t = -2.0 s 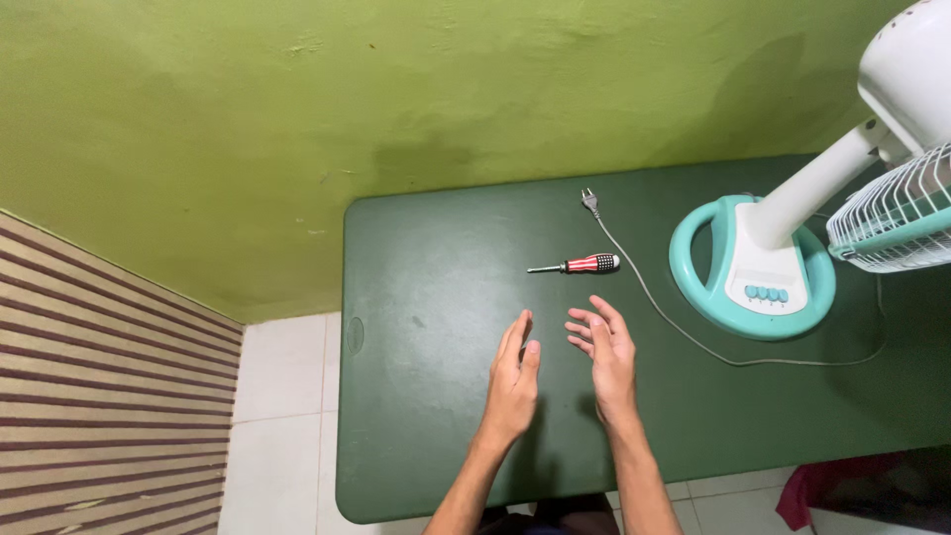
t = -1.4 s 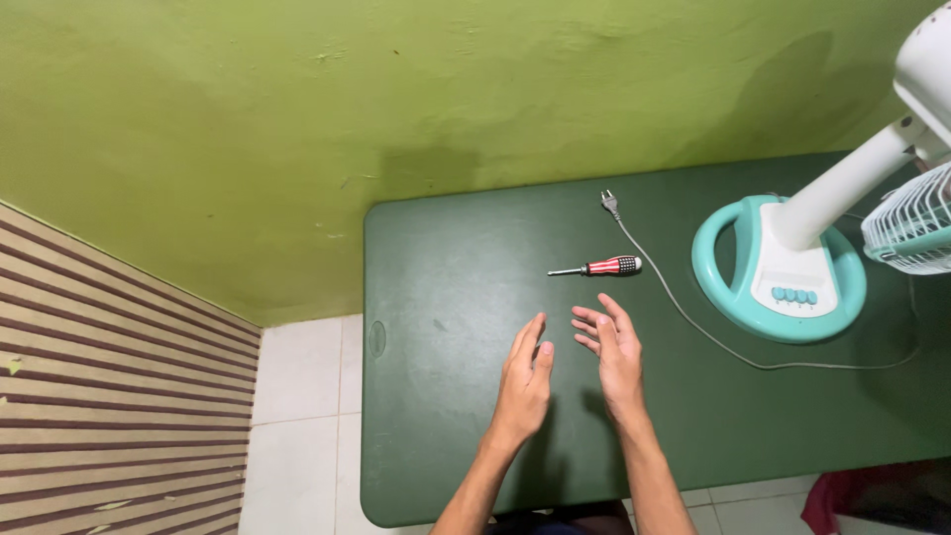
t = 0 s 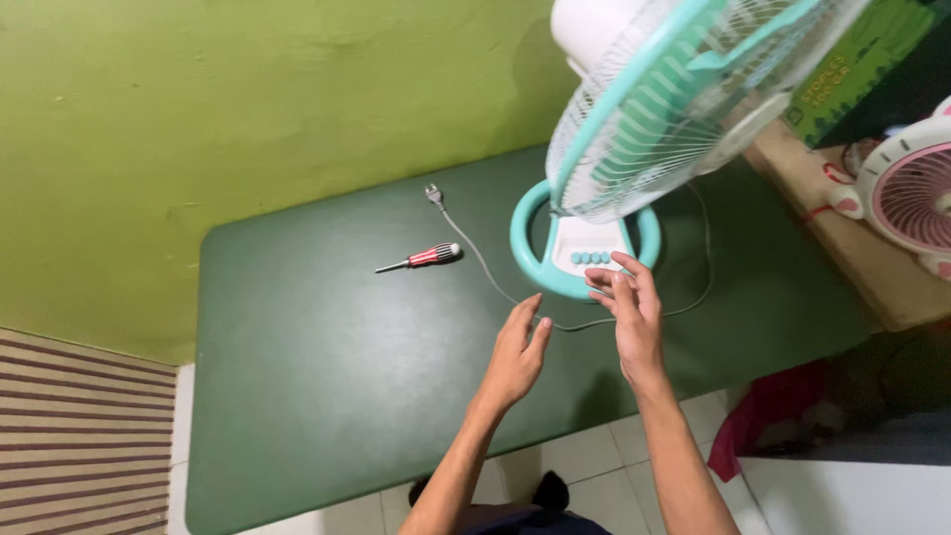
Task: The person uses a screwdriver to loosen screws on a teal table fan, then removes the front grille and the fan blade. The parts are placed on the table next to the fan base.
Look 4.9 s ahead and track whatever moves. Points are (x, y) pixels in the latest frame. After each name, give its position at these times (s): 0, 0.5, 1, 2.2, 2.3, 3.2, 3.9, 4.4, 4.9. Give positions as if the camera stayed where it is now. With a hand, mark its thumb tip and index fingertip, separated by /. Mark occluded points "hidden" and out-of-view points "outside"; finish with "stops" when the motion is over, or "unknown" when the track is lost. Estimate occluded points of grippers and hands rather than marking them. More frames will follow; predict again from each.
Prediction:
teal and white table fan: (639, 126) (639, 126) (639, 126) (672, 129) (682, 119) (723, 94) (701, 132) (663, 155) (653, 167)
left hand: (545, 322)/(538, 297) (579, 308)/(568, 292) (580, 290)/(565, 282) (573, 269)/(548, 279) (581, 264)/(553, 276) (625, 215)/(586, 206) (603, 211)/(582, 199) (585, 213)/(564, 195) (587, 195)/(563, 173)
right hand: (620, 276)/(612, 257) (753, 240)/(745, 227) (807, 156)/(806, 141) (928, 67)/(853, 54) (933, 71)/(861, 57) (950, 97)/(933, 90) (916, 171)/(883, 156) (848, 201)/(808, 191) (829, 223)/(791, 209)

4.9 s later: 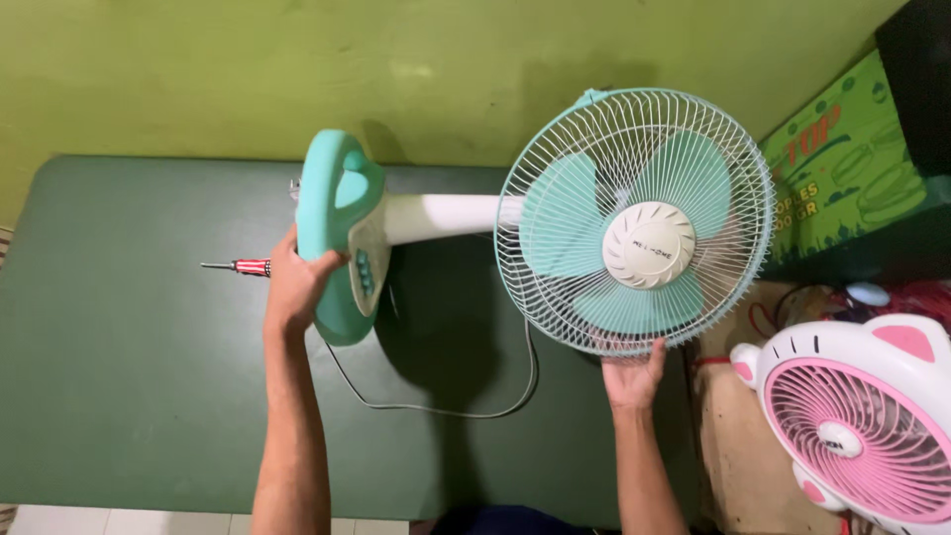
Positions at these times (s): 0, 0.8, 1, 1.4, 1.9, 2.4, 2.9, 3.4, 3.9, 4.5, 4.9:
teal and white table fan: (550, 215) (528, 223) (533, 223) (529, 236) (529, 236) (529, 236) (529, 236) (529, 236) (529, 236) (529, 236) (516, 241)
stars-and-stripes screwdriver: (250, 267) (250, 267) (250, 267) (250, 267) (250, 267) (250, 267) (249, 284) (235, 276) (237, 288) (558, 245) (708, 143)
left hand: (343, 257)/(333, 222) (321, 241)/(288, 228) (329, 271)/(301, 251) (268, 313)/(265, 296) (202, 356)/(192, 323) (218, 368)/(226, 338) (216, 370)/(219, 333) (226, 343)/(198, 310) (119, 273)/(130, 266) (442, 244)/(445, 230) (519, 174)/(504, 145)
right hand: (662, 342)/(646, 309) (616, 345)/(616, 352) (589, 338)/(602, 366) (346, 348)/(369, 358) (259, 338)/(262, 313) (270, 310)/(275, 270) (254, 299)/(268, 285) (243, 291)/(257, 285) (265, 305)/(271, 291) (604, 241)/(602, 221) (776, 120)/(760, 119)

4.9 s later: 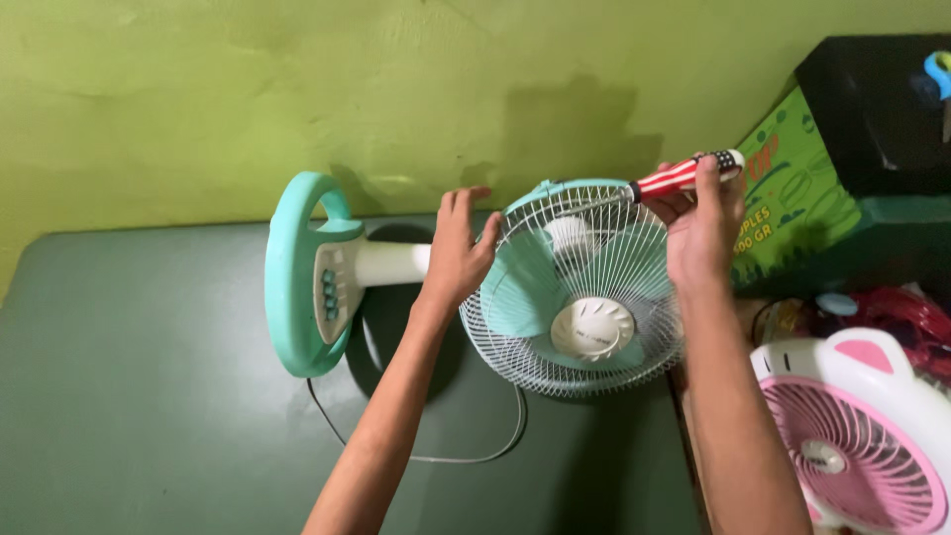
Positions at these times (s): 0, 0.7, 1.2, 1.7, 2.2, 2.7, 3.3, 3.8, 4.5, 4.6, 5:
teal and white table fan: (502, 278) (497, 283) (490, 307) (483, 303) (492, 300) stops
stars-and-stripes screwdriver: (661, 183) (648, 169) (635, 195) (622, 183) (590, 180) (531, 173) (425, 209) (429, 232) (451, 243) (450, 242) (452, 252)
left hand: (496, 220)/(481, 195) (522, 236)/(495, 240) (514, 263)/(492, 258) (504, 264)/(485, 247) (500, 200)/(506, 187) (549, 177)/(545, 169) (388, 187)/(419, 179) (409, 214)/(407, 218) (426, 232)/(428, 232) (441, 226)/(426, 233) (455, 235)/(413, 248)
right hand: (713, 162)/(701, 161) (686, 136)/(675, 139) (671, 163)/(661, 160) (649, 138)/(636, 146) (612, 130)/(590, 142) (591, 137)/(572, 144) (551, 186)/(544, 187) (549, 196)/(539, 198) stops

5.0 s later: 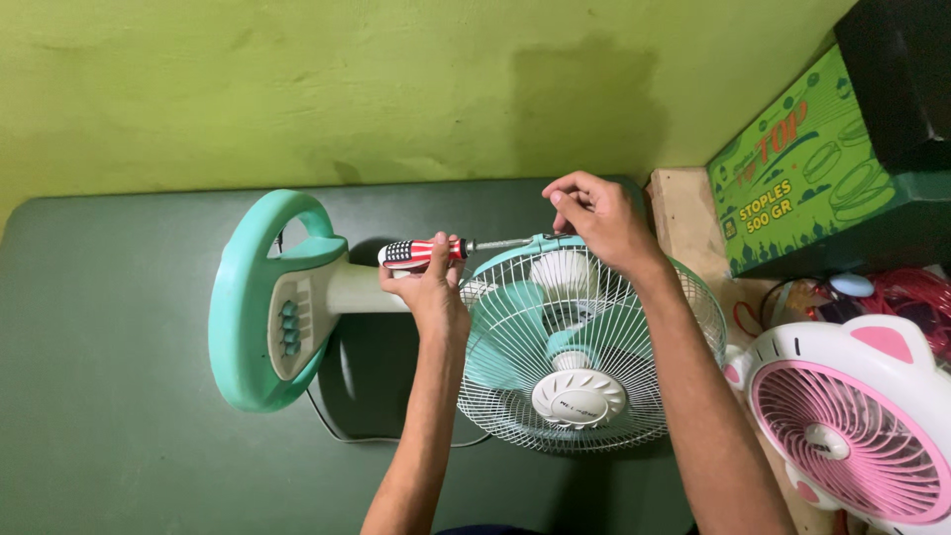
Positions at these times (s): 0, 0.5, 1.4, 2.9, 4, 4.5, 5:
stars-and-stripes screwdriver: (443, 250) (448, 255) (441, 257) (443, 259) (444, 270) (438, 264) (435, 253)
left hand: (443, 238)/(397, 246) (448, 246)/(396, 254) (412, 246)/(390, 250) (406, 249)/(387, 242) (396, 270)/(380, 261) (388, 274)/(368, 263) (372, 257)/(370, 234)
right hand: (554, 198)/(548, 197) (556, 200)/(552, 199) (540, 216)/(540, 212) (550, 205)/(550, 207) (554, 207)/(555, 211) (549, 204)/(549, 208) (546, 207)/(544, 213)

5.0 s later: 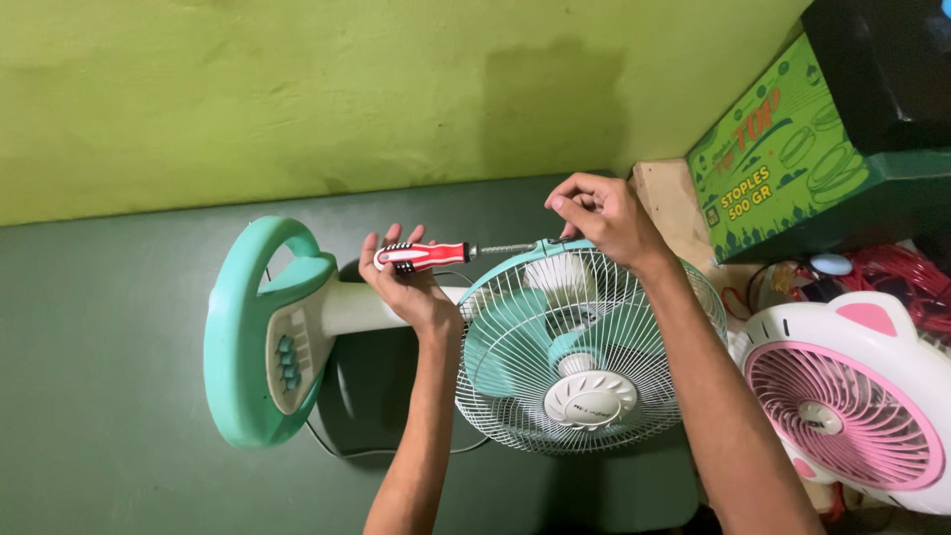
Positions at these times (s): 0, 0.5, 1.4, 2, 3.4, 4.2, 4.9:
left hand: (380, 262)/(376, 239) (385, 260)/(391, 251) (383, 276)/(388, 251) (383, 263)/(378, 254) (391, 263)/(380, 253) (381, 272)/(389, 256) (383, 274)/(382, 252)

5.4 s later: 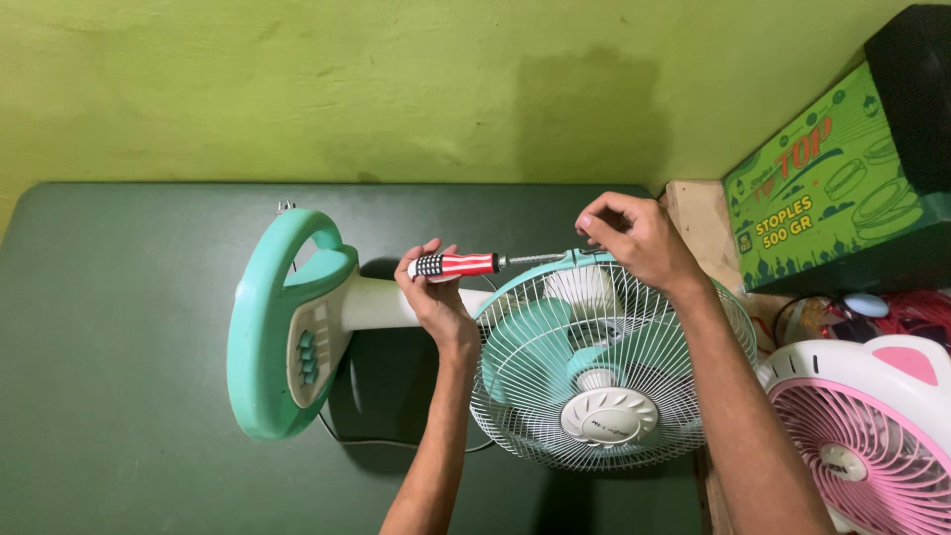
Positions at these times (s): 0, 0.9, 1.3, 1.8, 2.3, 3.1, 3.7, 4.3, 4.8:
right hand: (584, 221)/(583, 228) (583, 222)/(581, 228) (588, 221)/(578, 219) (586, 219)/(581, 219) (583, 216)/(579, 217) (587, 217)/(582, 219) (605, 198)/(606, 209) (612, 242)/(612, 240) (614, 245)/(619, 247)

